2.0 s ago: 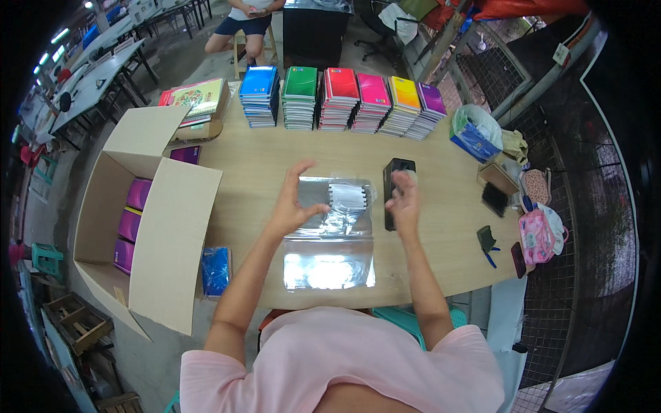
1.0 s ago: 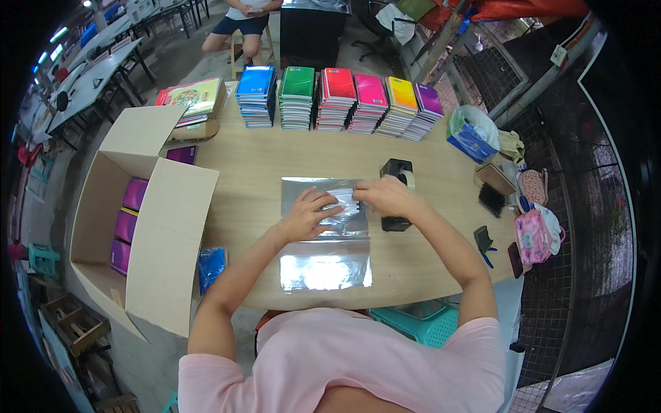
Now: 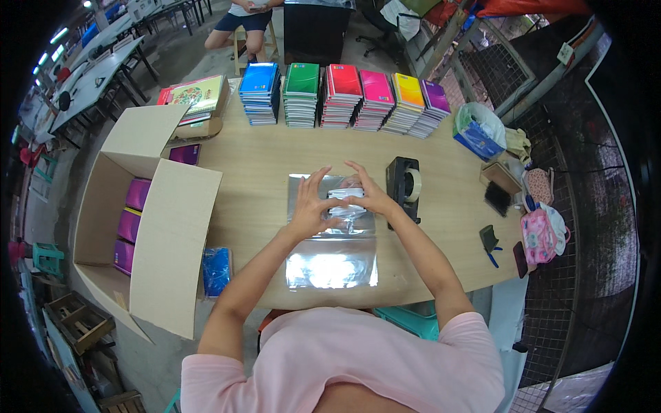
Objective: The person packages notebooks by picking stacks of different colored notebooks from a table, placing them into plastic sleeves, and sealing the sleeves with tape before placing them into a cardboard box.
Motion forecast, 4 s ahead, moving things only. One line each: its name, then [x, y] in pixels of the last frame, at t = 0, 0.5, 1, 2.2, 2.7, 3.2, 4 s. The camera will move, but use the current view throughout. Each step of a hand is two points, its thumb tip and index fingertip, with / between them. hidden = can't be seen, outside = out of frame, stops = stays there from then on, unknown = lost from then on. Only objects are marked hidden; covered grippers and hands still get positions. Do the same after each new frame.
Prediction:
plastic-wrapped notebook pack with purple cover: [346, 201] [345, 202] [348, 203] [348, 203] [348, 200] [346, 204] [357, 209]
left hand: [342, 217]/[342, 200] [347, 203]/[337, 186] [344, 205]/[345, 197] [344, 206]/[345, 205] [346, 201]/[339, 184] [344, 207]/[339, 190] [358, 252]/[390, 239]
right hand: [344, 202]/[347, 164] [354, 194]/[350, 191] [391, 207]/[393, 200] [368, 207]/[377, 195] [368, 223]/[401, 209] [354, 207]/[396, 189] [382, 225]/[356, 213]

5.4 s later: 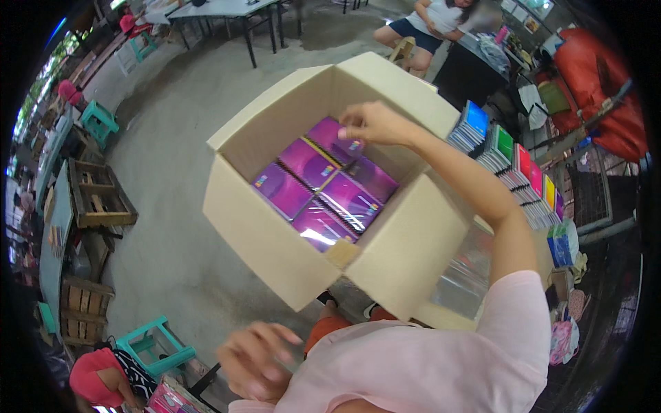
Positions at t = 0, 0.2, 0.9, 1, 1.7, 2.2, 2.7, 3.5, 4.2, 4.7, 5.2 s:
stack of assorted colored spiral notebooks: hidden hidden [471, 118] [471, 118] [465, 162] [483, 209] [484, 208] [486, 231] [491, 222] [492, 228] [495, 222]
left hand: [261, 397]/[258, 390] [391, 411]/[419, 402] [467, 112]/[454, 104] [466, 111]/[451, 104] [466, 157]/[459, 146] [473, 194]/[480, 201] [486, 198]/[483, 191] [486, 218]/[489, 221] [491, 208]/[491, 209] [494, 222]/[492, 218] [500, 218]/[496, 214]
right hand: [341, 138]/[344, 124] [430, 165]/[422, 139] [532, 273]/[530, 252] [532, 259]/[530, 240] [486, 138]/[488, 132] [504, 213]/[501, 206] [510, 163]/[519, 158] [528, 208]/[529, 195] [536, 176]/[542, 177] [540, 208]/[546, 206] [536, 199]/[543, 197]

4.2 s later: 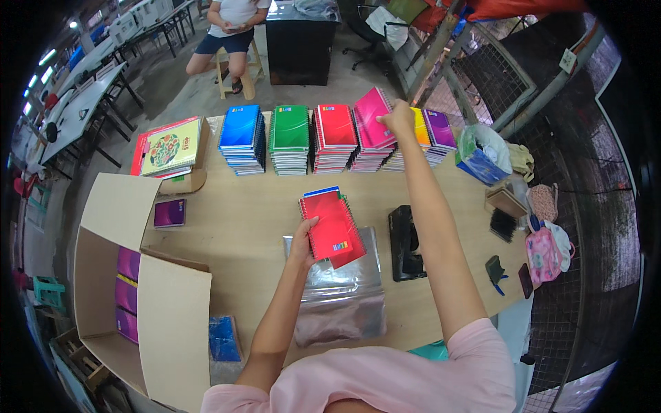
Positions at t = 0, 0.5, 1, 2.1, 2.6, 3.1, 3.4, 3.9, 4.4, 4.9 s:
stack of assorted colored spiral notebooks: [330, 226] [334, 235] [334, 226] [347, 241] [347, 233] [354, 236] [337, 236] [373, 296] [357, 292] [341, 294]
left hand: [313, 217]/[322, 211] [326, 233]/[327, 223] [329, 224]/[329, 215] [344, 242]/[342, 228] [341, 230]/[339, 221] [349, 244]/[353, 230] [336, 243]/[336, 228] [360, 320]/[362, 290] [356, 309]/[332, 265] [350, 302]/[327, 273]
right hand: [374, 121]/[387, 113] [404, 156]/[414, 146] [395, 145]/[407, 135] [419, 145]/[422, 138] [409, 166]/[407, 150] [453, 135]/[469, 137] [443, 154]/[446, 148] [405, 260]/[373, 274] [356, 306]/[363, 260] [346, 311]/[352, 262]

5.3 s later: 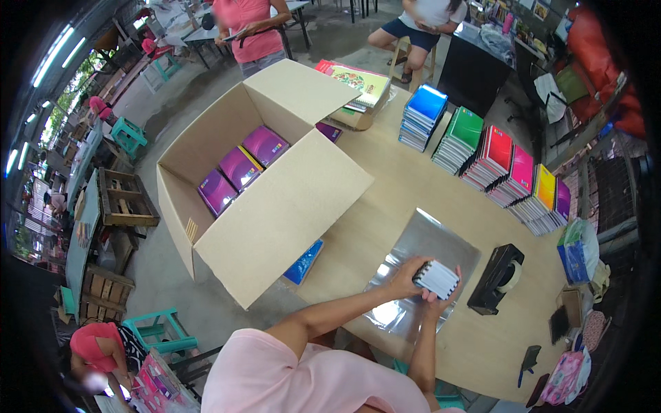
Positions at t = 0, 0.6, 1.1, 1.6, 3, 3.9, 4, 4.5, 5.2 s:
stack of assorted colored spiral notebooks: [437, 280] [438, 285] [445, 293] [441, 296] [413, 295] hidden hidden hidden hidden
clear bag of loose notebook covers: [304, 263] [304, 263] [304, 263] [304, 263] hidden [197, 239] [178, 199] [188, 125] [181, 141]
left hand: [434, 291]/[435, 254] [432, 305]/[438, 261] [442, 306]/[438, 269] outside [73, 276]/[74, 271] [173, 203]/[179, 198] [172, 189]/[177, 178] [180, 127]/[189, 113] [165, 132]/[172, 122]
right hand: [437, 292]/[457, 271] [435, 300]/[457, 281] [450, 293]/[467, 287] [429, 284]/[449, 264] [324, 250]/[343, 247] [210, 236]/[214, 235] [202, 208]/[205, 208] [192, 134]/[200, 128] [207, 146]/[209, 138]

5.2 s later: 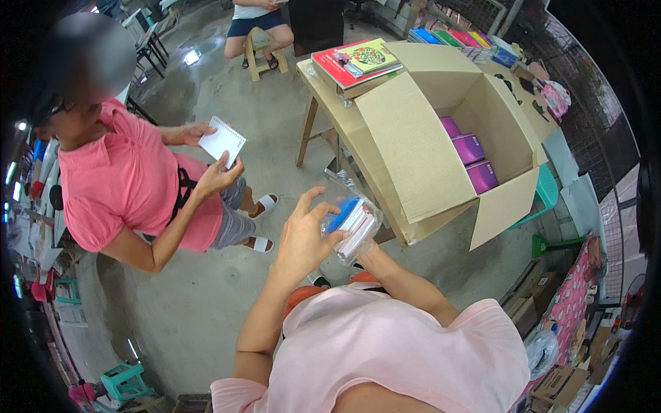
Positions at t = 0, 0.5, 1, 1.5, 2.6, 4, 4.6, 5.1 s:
clear bag of loose notebook covers: [352, 226] [330, 231] [298, 209] [352, 202] [385, 212] [355, 264] stops
yellow-orange notebook cover: hidden hidden [333, 213] [312, 197] [253, 93] stops
left hand: [346, 236]/[335, 214] [345, 235]/[347, 212] [326, 227]/[323, 213] [283, 204]/[282, 200] [361, 218]/[360, 210] [368, 254]/[372, 247] [367, 248]/[362, 228] [359, 240]/[355, 214]
right hand: [359, 202]/[339, 201] [361, 205]/[339, 201] [355, 205]/[337, 199] [371, 204]/[352, 197] [396, 217]/[374, 210] [372, 213]/[350, 203] [378, 211]/[356, 199] [378, 207]/[357, 200]

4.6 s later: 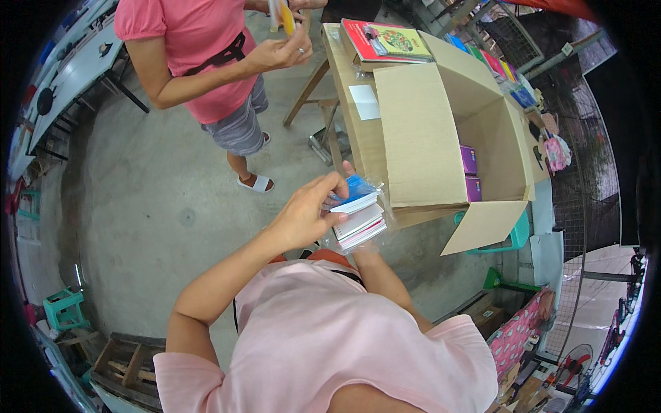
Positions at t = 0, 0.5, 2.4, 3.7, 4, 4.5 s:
clear bag of loose notebook covers: [357, 215] [355, 213] [338, 192] [354, 190] [346, 187] [337, 188]
yellow-orange notebook cover: hidden hidden hidden [332, 149] [300, 151] [273, 145]
left hand: [342, 218]/[344, 195] [335, 207]/[339, 180] [328, 199]/[325, 193] [306, 172]/[307, 172] [281, 153]/[265, 153] [255, 154]/[225, 142]
right hand: [363, 185]/[343, 166] [362, 182]/[342, 168] [370, 192]/[340, 174] [372, 195]/[356, 176] [367, 194]/[351, 175] [360, 192]/[338, 178]

